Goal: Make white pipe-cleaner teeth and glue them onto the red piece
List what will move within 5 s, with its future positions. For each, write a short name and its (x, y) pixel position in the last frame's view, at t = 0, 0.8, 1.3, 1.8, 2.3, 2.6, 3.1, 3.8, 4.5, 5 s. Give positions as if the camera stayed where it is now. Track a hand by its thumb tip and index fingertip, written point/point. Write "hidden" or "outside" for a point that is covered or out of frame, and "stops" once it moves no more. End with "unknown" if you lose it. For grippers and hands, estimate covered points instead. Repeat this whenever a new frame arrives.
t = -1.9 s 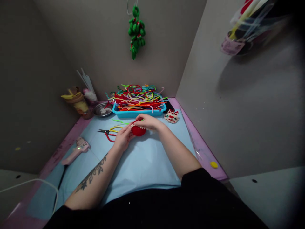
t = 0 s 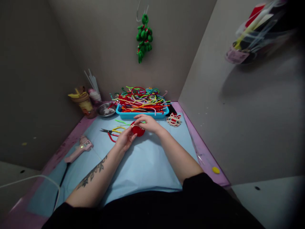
red piece with white pipe-cleaner teeth: (138, 130) (137, 128) (132, 124) (131, 123) (131, 124) (132, 124) (132, 124) (130, 123) (131, 122) (133, 123)
left hand: (132, 127)/(134, 125) (130, 127)/(132, 124) (124, 126)/(126, 121) (125, 126)/(126, 122) (125, 126)/(126, 122) (125, 126)/(126, 123) (125, 126)/(127, 123) (125, 126)/(126, 123) (123, 126)/(123, 122) (125, 125)/(128, 121)
right hand: (138, 124)/(134, 125) (142, 119)/(136, 117) (138, 121)/(136, 121) (135, 121)/(133, 120) (137, 122)/(135, 121) (137, 122)/(135, 123) (137, 123)/(136, 124) (135, 122)/(134, 122) (143, 117)/(138, 114) (134, 127)/(134, 117)

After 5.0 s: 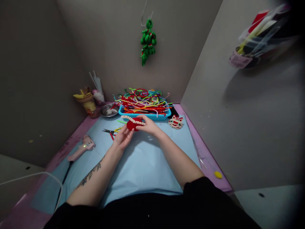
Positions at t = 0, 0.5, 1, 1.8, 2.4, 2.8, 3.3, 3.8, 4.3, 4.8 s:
red piece with white pipe-cleaner teeth: (135, 124) (132, 125) (132, 126) (130, 125) (136, 131) (138, 132) (139, 134) (139, 133) (136, 130) (134, 128)
left hand: (127, 125)/(130, 122) (135, 128)/(133, 124) (135, 129)/(133, 125) (137, 127)/(135, 124) (142, 133)/(139, 129) (143, 136)/(140, 130) (144, 137)/(140, 130) (144, 135)/(137, 128) (141, 133)/(132, 125) (140, 132)/(130, 125)
right hand: (136, 128)/(136, 118) (136, 124)/(135, 123) (138, 124)/(135, 125) (138, 126)/(133, 126) (142, 129)/(137, 131) (144, 128)/(138, 132) (144, 130)/(139, 132) (143, 130)/(139, 131) (145, 126)/(137, 126) (139, 128)/(135, 122)

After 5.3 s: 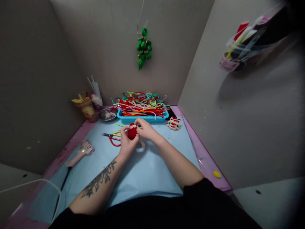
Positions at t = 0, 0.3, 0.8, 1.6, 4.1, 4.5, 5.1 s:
red piece with white pipe-cleaner teeth: (132, 132) (132, 132) (133, 133) (133, 133) (127, 126) (130, 111) (131, 107)
left hand: (139, 135)/(129, 129) (139, 135)/(130, 129) (140, 136)/(131, 129) (140, 135)/(130, 129) (130, 129)/(119, 127) (136, 113)/(125, 111) (126, 108)/(125, 109)
right hand: (138, 128)/(134, 127) (136, 128)/(133, 127) (140, 129)/(131, 128) (139, 128)/(132, 127) (134, 144)/(131, 142) (138, 114)/(135, 113) (136, 107)/(134, 107)

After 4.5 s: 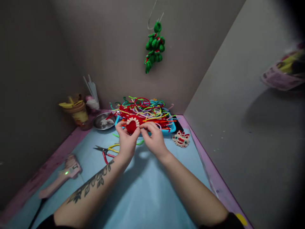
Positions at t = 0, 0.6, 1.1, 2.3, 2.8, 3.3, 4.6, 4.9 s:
red piece with white pipe-cleaner teeth: (132, 125) (133, 119) (136, 118) (134, 143) (141, 143) hidden (132, 143) (131, 143)
pink hot glue gun: (65, 175) (65, 175) (65, 175) (65, 175) (47, 137) (129, 118) (148, 147) (148, 147)
left hand: (139, 128)/(125, 124) (126, 119)/(125, 120) (137, 122)/(130, 122) (132, 148)/(130, 143) (138, 149)/(136, 143) unknown
right hand: (142, 130)/(139, 129) (140, 119)/(137, 119) (143, 117)/(141, 118) unknown

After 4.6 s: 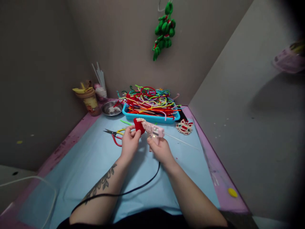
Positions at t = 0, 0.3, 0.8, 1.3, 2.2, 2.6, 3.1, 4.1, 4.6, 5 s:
pink hot glue gun: (153, 132) (153, 131) (153, 132) (153, 132) (153, 132) (154, 132) (154, 131) (154, 130) (107, 148) (70, 163)
left hand: (141, 130)/(137, 128) (141, 130)/(137, 128) (141, 130)/(137, 128) (141, 130)/(137, 128) (142, 131)/(138, 129) (142, 131)/(139, 129) (142, 131)/(139, 129) (140, 130)/(137, 127) (135, 126)/(137, 126) (134, 126)/(139, 127)
right hand: (148, 138)/(147, 140) (148, 139)/(146, 140) (147, 139)/(148, 144) (146, 139)/(149, 146) (147, 138)/(147, 147) (147, 139)/(147, 147) (146, 139)/(147, 147) (153, 135)/(145, 138) unknown

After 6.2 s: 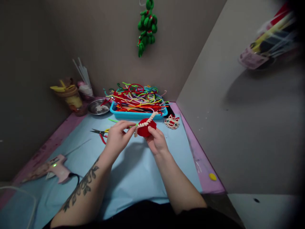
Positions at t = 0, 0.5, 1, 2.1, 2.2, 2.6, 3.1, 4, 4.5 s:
left hand: (135, 127)/(137, 126) (135, 130)/(136, 128) (134, 130)/(135, 130) (137, 137)/(139, 133) (137, 137)/(139, 133) (137, 136)/(138, 133) (137, 137)/(137, 133) (137, 136)/(137, 131) (136, 135)/(135, 131)

